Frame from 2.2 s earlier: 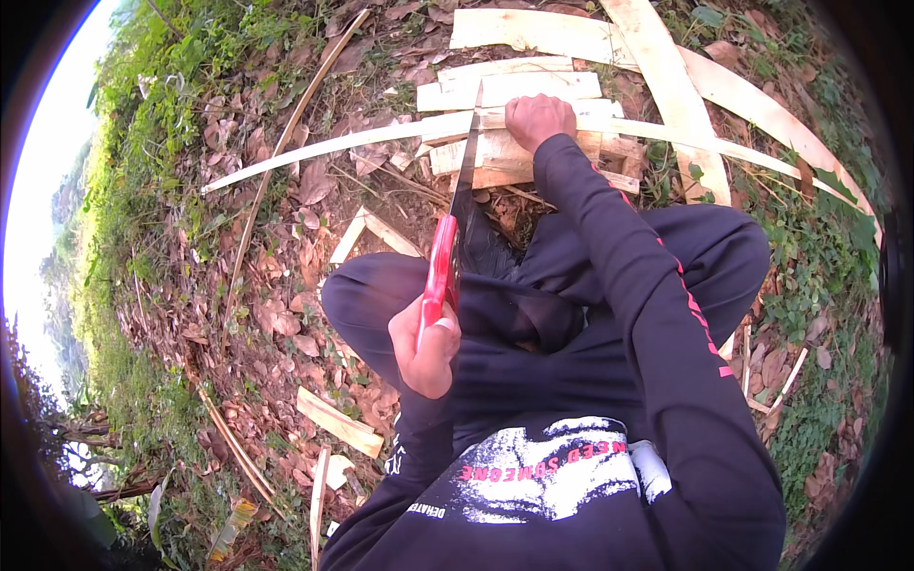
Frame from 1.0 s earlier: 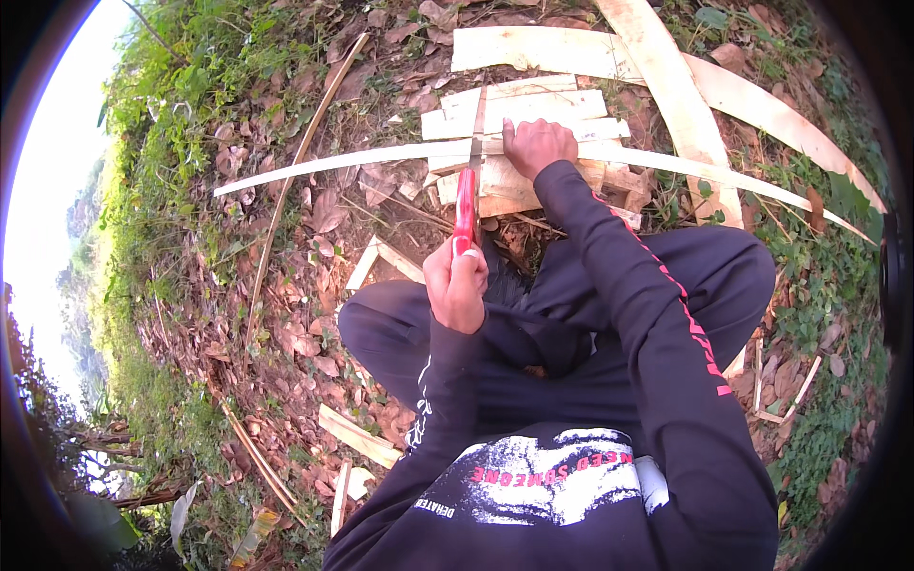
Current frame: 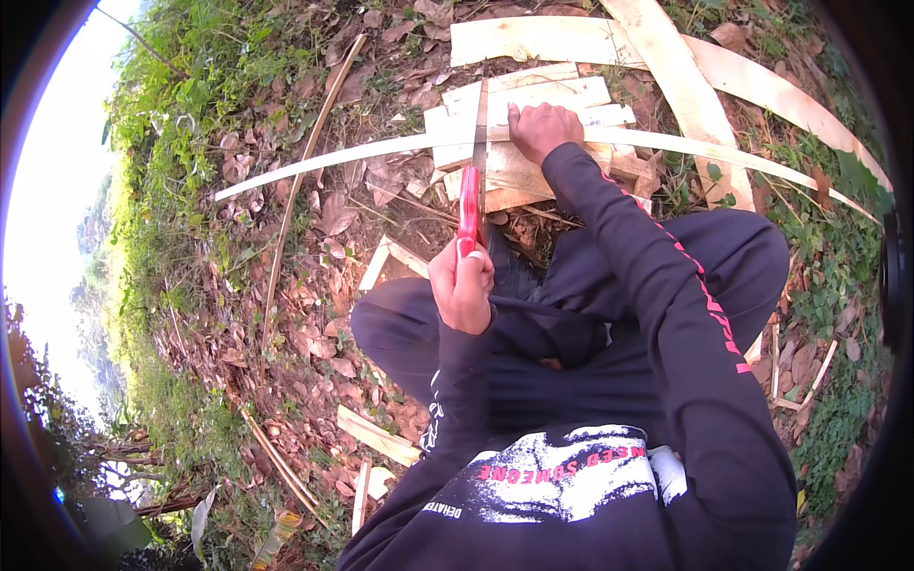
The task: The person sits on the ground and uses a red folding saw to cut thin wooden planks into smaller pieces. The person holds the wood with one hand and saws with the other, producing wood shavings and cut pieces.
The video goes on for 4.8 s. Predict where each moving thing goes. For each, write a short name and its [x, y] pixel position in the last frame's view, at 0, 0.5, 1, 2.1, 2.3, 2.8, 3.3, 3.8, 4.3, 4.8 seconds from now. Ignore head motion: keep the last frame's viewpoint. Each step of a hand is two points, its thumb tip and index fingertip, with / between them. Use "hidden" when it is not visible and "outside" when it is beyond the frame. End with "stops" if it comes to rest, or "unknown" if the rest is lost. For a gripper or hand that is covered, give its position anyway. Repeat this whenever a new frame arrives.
red-handled hand saw: [471, 183] [462, 271] [434, 292] [406, 290] [408, 294] [408, 295] [410, 298] [432, 283] [411, 272] [426, 250]
long thin wooden strip: [523, 133] [535, 136] [513, 142] [503, 129] [509, 123] [511, 115] [485, 122] [502, 132] [498, 135] [494, 137]
left hand: [471, 254]/[482, 271] [451, 348]/[468, 360] [433, 377]/[448, 379] [414, 369]/[432, 374] [413, 377]/[434, 374] [412, 380]/[435, 376] [412, 408]/[435, 394] [434, 374]/[451, 373] [420, 354]/[438, 351] [435, 335]/[449, 333]
right hand: [512, 112]/[529, 132] [512, 117]/[523, 135] [549, 153]/[543, 137] [560, 146]/[561, 100] [626, 114]/[645, 119] [618, 91]/[632, 109] [633, 66]/[650, 92] [585, 112]/[592, 89] [511, 99]/[523, 78] [534, 94]/[552, 89]

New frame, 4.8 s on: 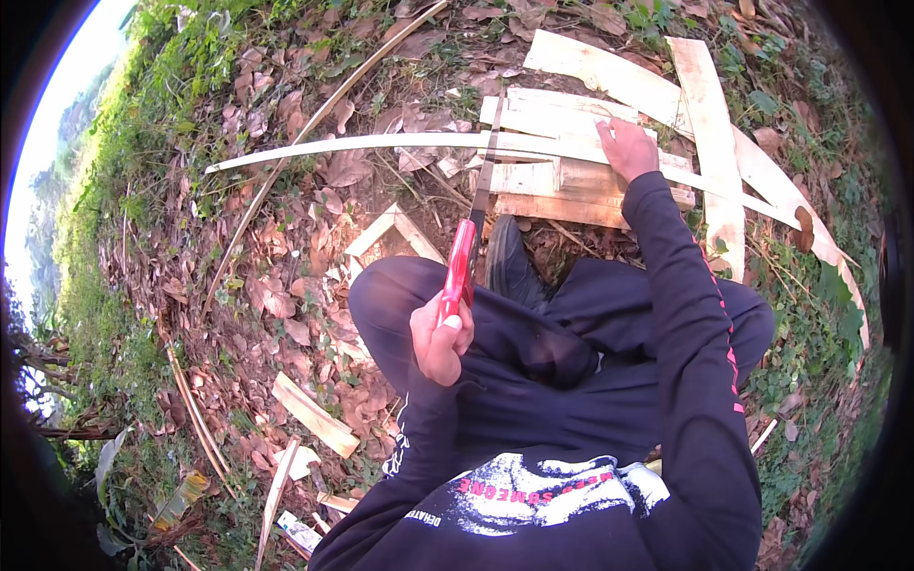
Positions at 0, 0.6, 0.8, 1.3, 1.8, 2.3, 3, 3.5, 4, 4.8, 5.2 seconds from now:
red-handled hand saw: [470, 228] [472, 231] [475, 225] [481, 242] [514, 225] [522, 227] [512, 233] [523, 229] [519, 223] [516, 245] [526, 205]
long thin wooden strip: [540, 146] [532, 145] [532, 144] [530, 153] [560, 150] [547, 153] [554, 159] [551, 156] [549, 154] [543, 154] [540, 151]
left hand: [455, 321]/[465, 323] [457, 324]/[470, 331] [458, 318]/[470, 326] [473, 341]/[477, 345] [496, 324]/[501, 329] [509, 331]/[515, 339] [491, 328]/[494, 338] [510, 328]/[512, 335] [504, 313]/[511, 328] [502, 326]/[508, 343] [514, 288]/[520, 304]
right hand: [596, 122]/[608, 124] [548, 117]/[574, 140] [550, 112]/[575, 136] [583, 159]/[593, 143] [590, 136]/[604, 135] [576, 127]/[578, 146] [557, 131]/[577, 137] [561, 122]/[566, 142] [564, 124]/[568, 144] [565, 117]/[571, 138] [564, 115]/[572, 136]

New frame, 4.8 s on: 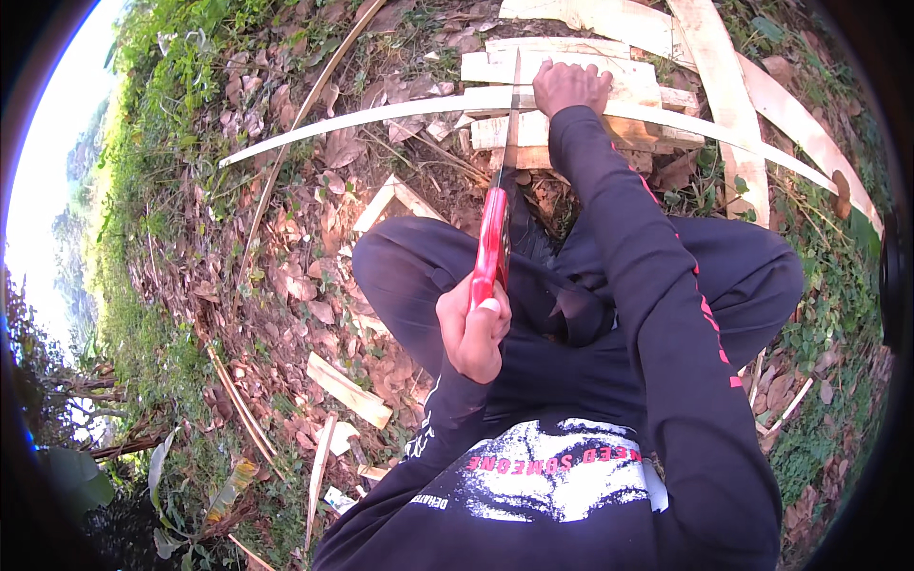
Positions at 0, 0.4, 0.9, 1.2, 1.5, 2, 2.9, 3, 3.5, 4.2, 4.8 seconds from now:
red-handled hand saw: [497, 200] [503, 157] [499, 160] [498, 153] [508, 141] [506, 119] [499, 118] [500, 119] [366, 14] [496, 150] [509, 149]
long thin wooden strip: [537, 101] [534, 100] [535, 99] [534, 98] [536, 109] [537, 107] [554, 108] [556, 107] [536, 91] [544, 99] [546, 98]
left hand: [489, 287]/[499, 304] [501, 246]/[510, 262] [497, 254]/[505, 270] [492, 244]/[502, 263] [506, 214]/[514, 232] [490, 179]/[503, 206] [471, 150]/[505, 177] [482, 162]/[509, 179] [384, 134]/[409, 91] [479, 236]/[490, 243] [497, 236]/[507, 236]
right hand: [553, 60]/[565, 82] [550, 59]/[566, 80] [551, 59]/[565, 81] [550, 59]/[565, 74] [550, 67]/[562, 82] [548, 68]/[559, 83] [537, 89]/[549, 77] [543, 107]/[550, 90] [550, 105]/[553, 90] [566, 104]/[573, 99] [564, 108]/[572, 100]

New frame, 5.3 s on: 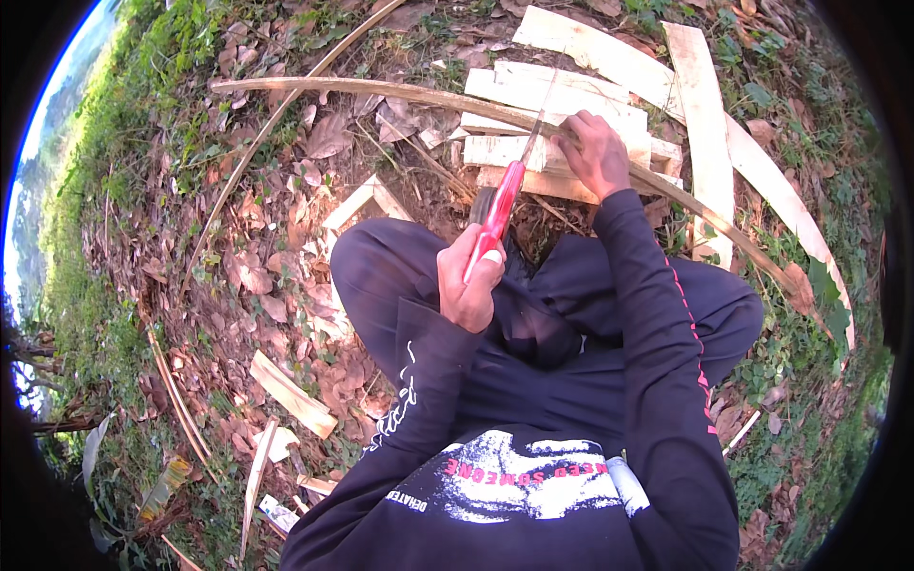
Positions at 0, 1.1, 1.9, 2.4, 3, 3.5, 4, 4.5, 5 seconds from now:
red-handled hand saw: [517, 168] [520, 180] [520, 179] [496, 212] [508, 203] [516, 180] [515, 190] [501, 212] [513, 187]
left hand: [492, 257]/[500, 257] [497, 266]/[502, 271] [497, 263]/[502, 268] [466, 307]/[475, 307] [479, 297]/[486, 295] [485, 275]/[491, 282] [491, 274]/[497, 276] [470, 296]/[478, 304] [483, 275]/[487, 283]

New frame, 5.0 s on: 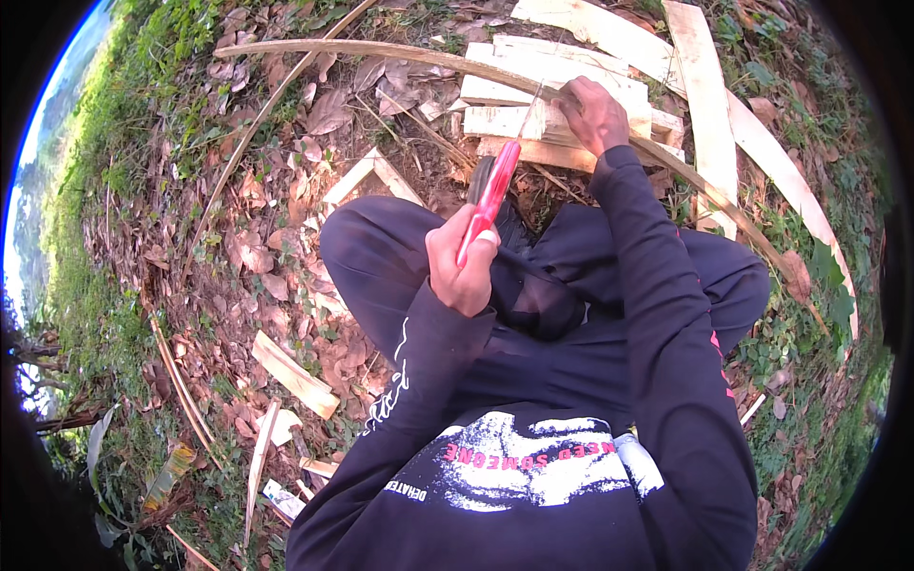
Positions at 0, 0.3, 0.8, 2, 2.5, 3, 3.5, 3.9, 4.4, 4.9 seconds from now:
red-handled hand saw: [511, 150] [500, 172] [515, 142] [503, 153] [509, 168] [511, 173] [511, 184] [524, 161] [501, 182] [507, 175]
left hand: [483, 238]/[487, 248] [475, 257]/[482, 261] [484, 234]/[489, 243] [471, 250]/[480, 255] [483, 262]/[492, 266] [493, 269]/[498, 271] [493, 280]/[497, 285] [505, 254]/[511, 257] [470, 281]/[481, 286] [486, 270]/[489, 283]
right hand: [553, 101]/[567, 97] [555, 99]/[568, 96] [556, 100]/[568, 95] [557, 96]/[569, 92] [565, 64]/[575, 69] [561, 80]/[568, 92] stops

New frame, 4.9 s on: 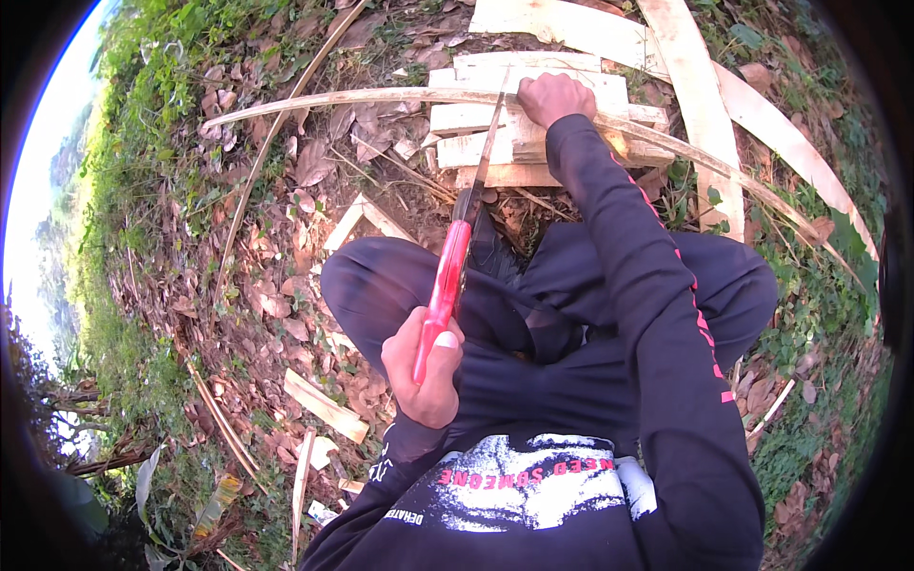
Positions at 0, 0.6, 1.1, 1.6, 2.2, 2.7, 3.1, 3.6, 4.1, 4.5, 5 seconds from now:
red-handled hand saw: [461, 228] [469, 195] [491, 145] [469, 200] [487, 142] [472, 218] [484, 190] [494, 144] [488, 178] [486, 130] [467, 222]
long thin wooden strip: [518, 101] [516, 107] [518, 105] [521, 107] [528, 102] [531, 108] [537, 105] [539, 109] [544, 107] [540, 105] [536, 110]
left hand: [448, 328]/[457, 336] [449, 282]/[462, 296] [480, 232]/[489, 250] [460, 279]/[473, 295] [488, 224]/[484, 241] [475, 285]/[482, 283] [478, 257]/[484, 258] [493, 219]/[496, 224] [491, 239]/[498, 227] [497, 219]/[503, 214] [464, 286]/[475, 289]
right hand: [531, 83]/[541, 97] [530, 90]/[542, 105] [532, 90]/[544, 103] [537, 87]/[550, 100] [538, 92]/[553, 102] [542, 92]/[559, 100] [546, 89]/[563, 98] [545, 91]/[564, 100] [549, 87]/[568, 94] [549, 94]/[567, 101] [548, 91]/[565, 101]

